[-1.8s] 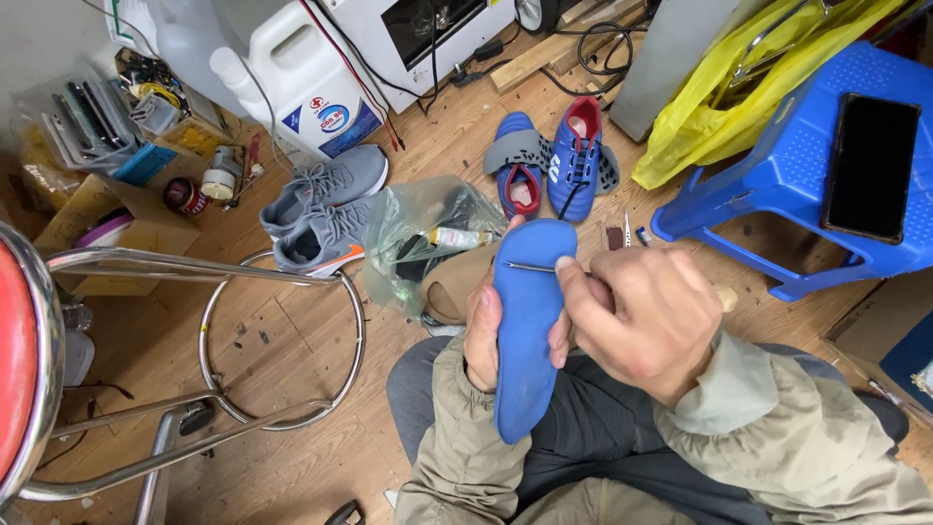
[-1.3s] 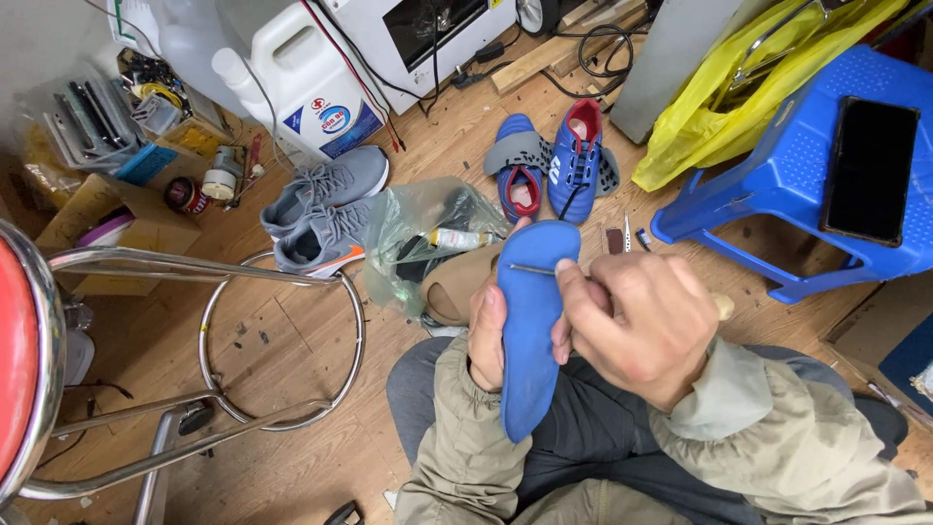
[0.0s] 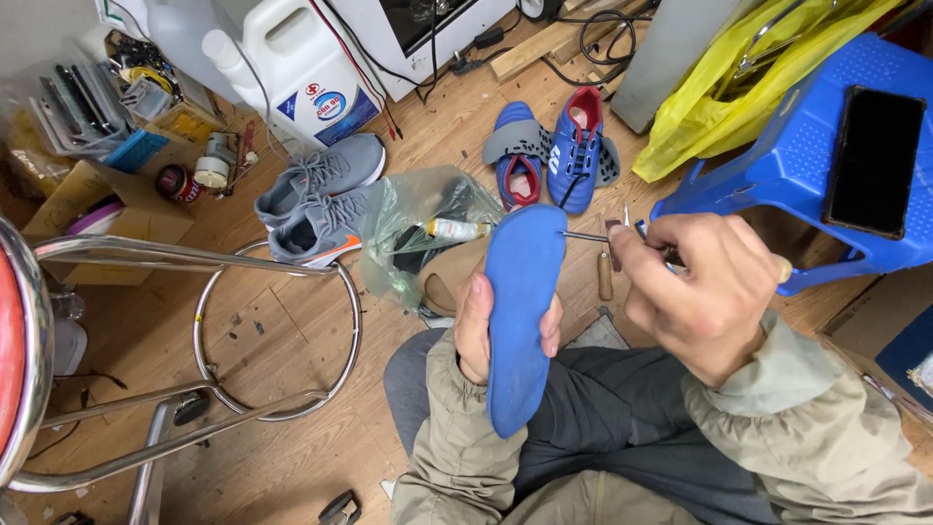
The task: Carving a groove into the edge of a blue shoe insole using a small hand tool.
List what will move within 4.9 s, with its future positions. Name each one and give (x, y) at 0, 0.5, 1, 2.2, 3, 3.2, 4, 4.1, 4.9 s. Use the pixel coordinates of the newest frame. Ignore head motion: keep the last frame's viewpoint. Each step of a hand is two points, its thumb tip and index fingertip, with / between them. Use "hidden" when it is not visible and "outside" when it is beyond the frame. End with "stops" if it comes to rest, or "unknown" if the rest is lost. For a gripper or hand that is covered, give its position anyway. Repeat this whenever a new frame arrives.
blue shoe insole: (520, 318) (520, 321) (519, 322) (520, 326) (519, 331) (519, 334) (519, 338) (517, 342) (525, 332)
wooden-handled metal grooving tool: (671, 254) (665, 269) (657, 279) (662, 260) (671, 271) (705, 245) (712, 235) (694, 258) (653, 286)
left hand: (478, 275)/(538, 249) (474, 278)/(533, 249) (474, 280)/(528, 237) (480, 282)/(538, 252) (487, 270)/(550, 280) (495, 272)/(554, 291) (508, 271)/(566, 298) (507, 271)/(564, 298) (514, 267)/(569, 295)
right hand: (623, 248)/(615, 248) (618, 266)/(608, 266) (607, 265)/(612, 275) (604, 254)/(618, 276) (611, 268)/(613, 278) (655, 256)/(645, 248) (635, 253)/(630, 254) (631, 259)/(627, 260) (610, 294)/(601, 283)

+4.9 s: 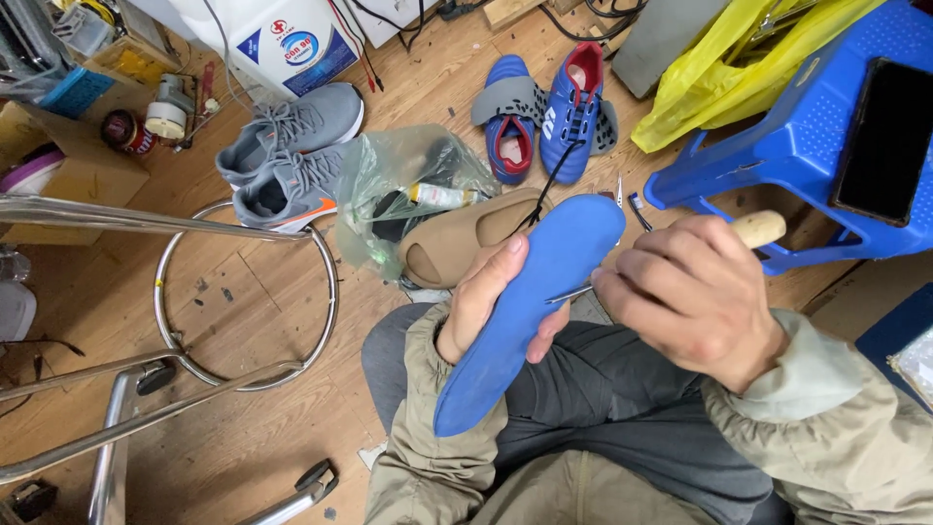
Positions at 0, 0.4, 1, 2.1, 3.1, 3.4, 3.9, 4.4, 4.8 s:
blue shoe insole: (522, 311) (524, 314) (529, 309) (537, 308) (530, 313) (531, 316) (553, 336) (609, 384) (609, 387)
wooden-handled metal grooving tool: (665, 262) (679, 250) (676, 253) (688, 252) (709, 243) (691, 262) (712, 293) (757, 346) (733, 372)
left hand: (512, 239)/(571, 271) (514, 237)/(570, 265) (509, 240)/(568, 267) (509, 240)/(570, 258) (505, 245)/(570, 261) (504, 249)/(566, 271) (519, 277)/(587, 261) (572, 329)/(638, 315) (580, 334)/(641, 315)
right hand: (616, 271)/(607, 259) (606, 270)/(599, 264) (606, 271)/(604, 267) (626, 259)/(622, 253) (641, 272)/(636, 245) (635, 275)/(631, 257) (661, 317)/(640, 295) (709, 370)/(685, 339) (706, 387)/(677, 351)

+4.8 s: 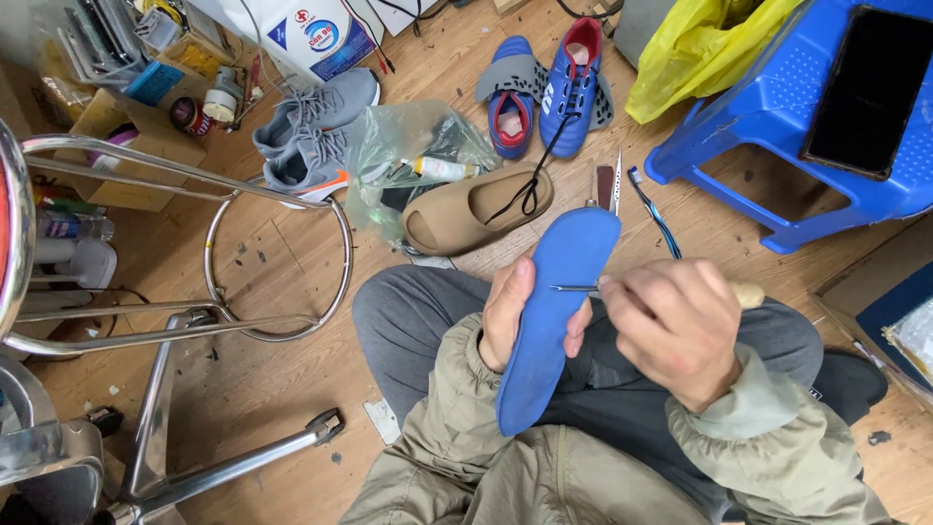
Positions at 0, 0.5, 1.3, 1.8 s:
blue shoe insole: (550, 316) (532, 287) (556, 262) (579, 287)
wooden-handled metal grooving tool: (656, 292) (698, 222) (661, 273) (704, 178)
left hand: (522, 263)/(586, 248) (506, 244)/(565, 252) (562, 235)/(567, 237) (592, 284)/(596, 224)
right hand: (623, 301)/(610, 276) (689, 217)/(688, 213) (640, 257)/(630, 264) (655, 163)/(649, 169)

